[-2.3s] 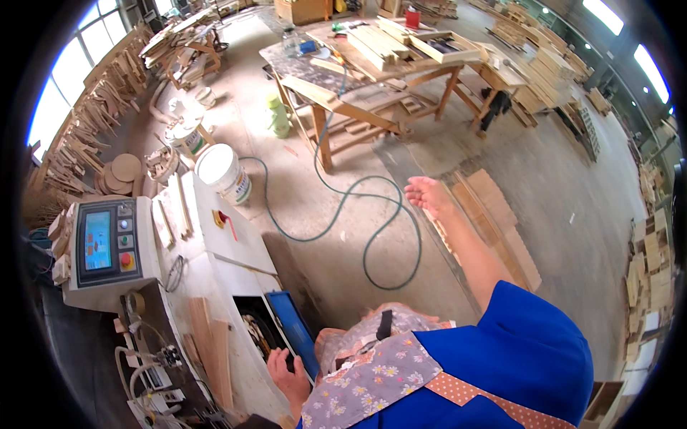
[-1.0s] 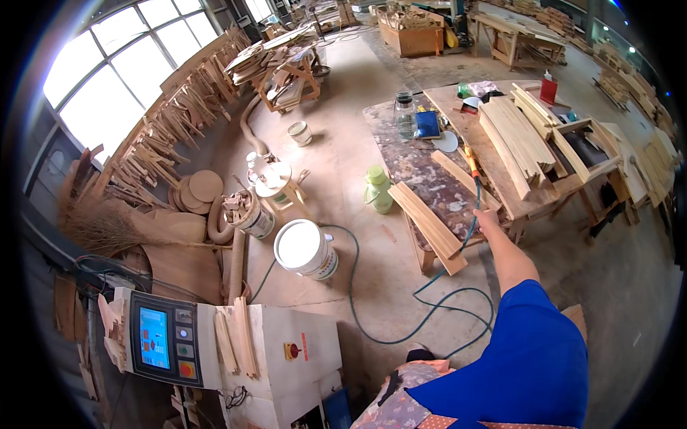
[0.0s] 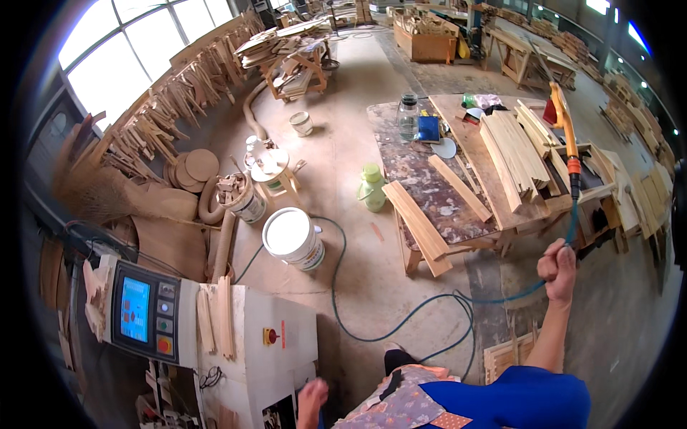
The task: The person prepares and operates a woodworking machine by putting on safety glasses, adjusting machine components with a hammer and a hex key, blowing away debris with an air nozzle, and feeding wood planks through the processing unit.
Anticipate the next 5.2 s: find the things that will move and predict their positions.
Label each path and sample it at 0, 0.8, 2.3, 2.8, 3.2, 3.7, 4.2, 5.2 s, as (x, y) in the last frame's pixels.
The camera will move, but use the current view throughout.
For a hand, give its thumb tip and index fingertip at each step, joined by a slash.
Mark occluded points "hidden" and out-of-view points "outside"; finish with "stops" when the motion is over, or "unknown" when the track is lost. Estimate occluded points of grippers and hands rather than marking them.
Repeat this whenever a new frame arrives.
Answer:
orange air blow gun with hose: (561, 113) hidden hidden hidden hidden outside (141, 369) outside
left hand: (321, 382)/(323, 379) outside outside outside outside outside outside unknown
right hand: (568, 251)/(550, 257) outside outside unknown

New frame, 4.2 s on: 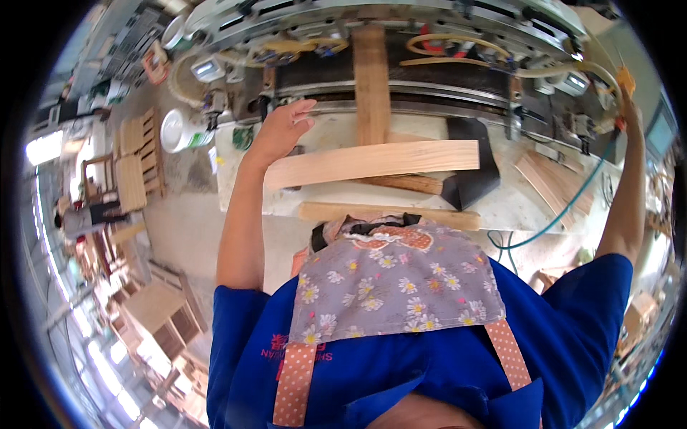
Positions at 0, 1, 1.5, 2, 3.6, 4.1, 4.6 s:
orange air blow gun with hose: (626, 83) (610, 99) stops
long pale wooden plank: (370, 161) (423, 138) (371, 67) (322, 69) (308, 104) (355, 80) hidden
curved brown wooden slat: (371, 88) (371, 88) (371, 88) (387, 101) (454, 141) stops
left hand: (312, 120)/(312, 101) (343, 188)/(349, 150) (304, 151)/(302, 128) (265, 135)/(246, 127) (269, 133)/(284, 110) (268, 167)/(291, 125) unknown
right hand: (621, 91)/(622, 97) (421, 195)/(417, 161) (359, 128)/(357, 97) (387, 123)/(415, 97) (323, 37)/(313, 34) outside unknown

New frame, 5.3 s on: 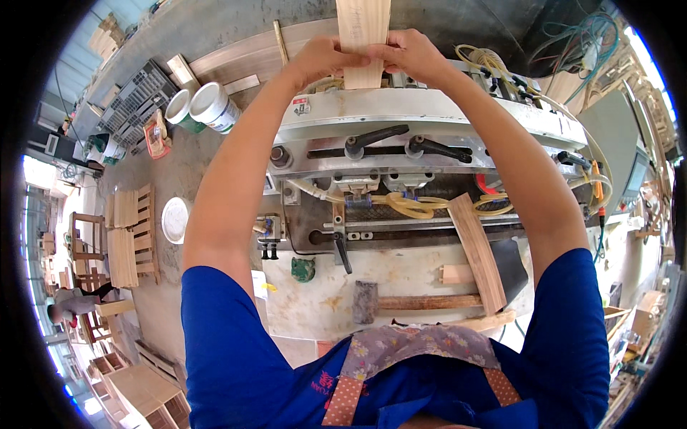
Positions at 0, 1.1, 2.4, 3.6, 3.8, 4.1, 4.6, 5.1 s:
long pale wooden plank: (363, 32) (326, 36) (324, 36) (302, 30) (299, 29) (291, 22) (290, 28) (294, 29)
curved brown wooden slat: (478, 252) (478, 252) (475, 253) (476, 268) (480, 278) stops
left hand: (368, 63)/(363, 57) (348, 72)/(348, 60) (337, 64)/(331, 61) (319, 62)/(313, 51) (315, 63)/(311, 54) stops
right hand: (366, 51)/(373, 53) (364, 51)/(366, 44) (487, 303)/(500, 285) (481, 312)/(496, 294) (506, 295)/(517, 283) (529, 274)/(546, 256) (540, 275)/(547, 261) (540, 270)/(550, 246)

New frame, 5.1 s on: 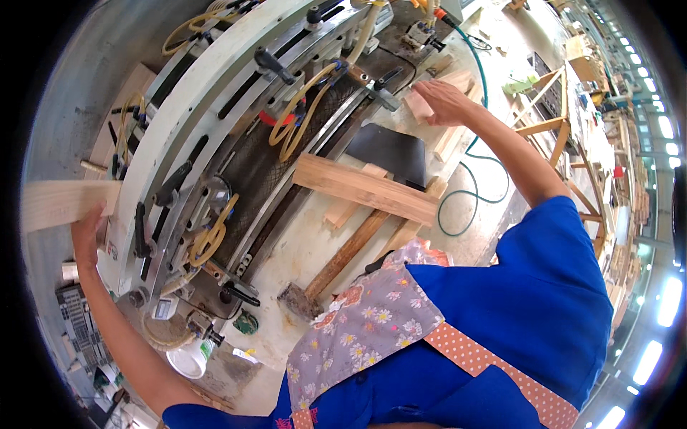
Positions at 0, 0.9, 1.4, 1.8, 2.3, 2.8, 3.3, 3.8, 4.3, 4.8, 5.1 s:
long pale wooden plank: (67, 203) (72, 193) (65, 198) (65, 205) (65, 211) (59, 211) (60, 204) (60, 205) (63, 219) (61, 214) (60, 211)
curved reddish wooden slat: (438, 94) (343, 174) (379, 146) (395, 128) (395, 131) (402, 132) stops
right hand: (429, 118)/(415, 89) (402, 160)/(380, 133) (435, 165)/(430, 137) (439, 155)/(439, 128) (441, 156)/(436, 129) (419, 200)/(420, 173) (416, 216)/(411, 187) (411, 217)/(405, 194) outside outside (316, 405)/(262, 391)

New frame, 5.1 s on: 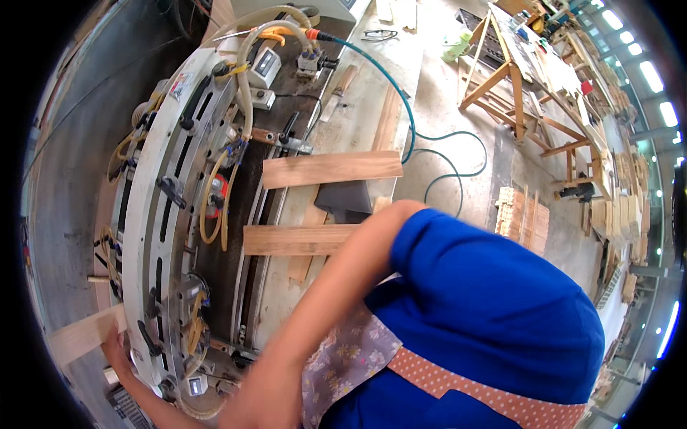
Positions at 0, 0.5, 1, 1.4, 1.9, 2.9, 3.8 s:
curved reddish wooden slat: (333, 168) (329, 164) (335, 155) (321, 165) (334, 157) (330, 174) (319, 164)
right hand: outside (396, 177)/(383, 149) (404, 131)/(395, 106) (395, 135)/(385, 115) (403, 122)/(398, 114) (402, 158)/(395, 150) (325, 105)/(283, 97)

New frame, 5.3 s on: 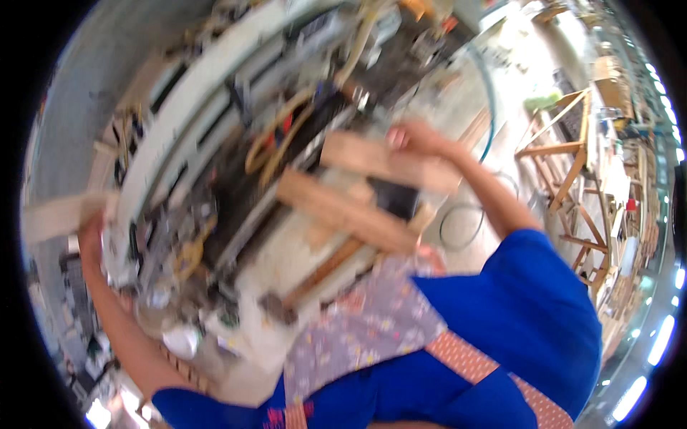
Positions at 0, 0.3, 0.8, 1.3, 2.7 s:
long pale wooden plank: (67, 216) (68, 216) (73, 215) (68, 224) (77, 259)
curved brown wooden slat: (348, 211) (333, 208) (351, 233) (348, 228) (348, 228)
left hand: (96, 223)/(96, 213) (92, 214)/(93, 209) (89, 216)/(92, 209) (94, 219)/(94, 214) (101, 247)/(97, 240)
right hand: (392, 150)/(390, 136) (378, 225)/(366, 196) (378, 239)/(357, 224) (437, 148)/(437, 135) outside

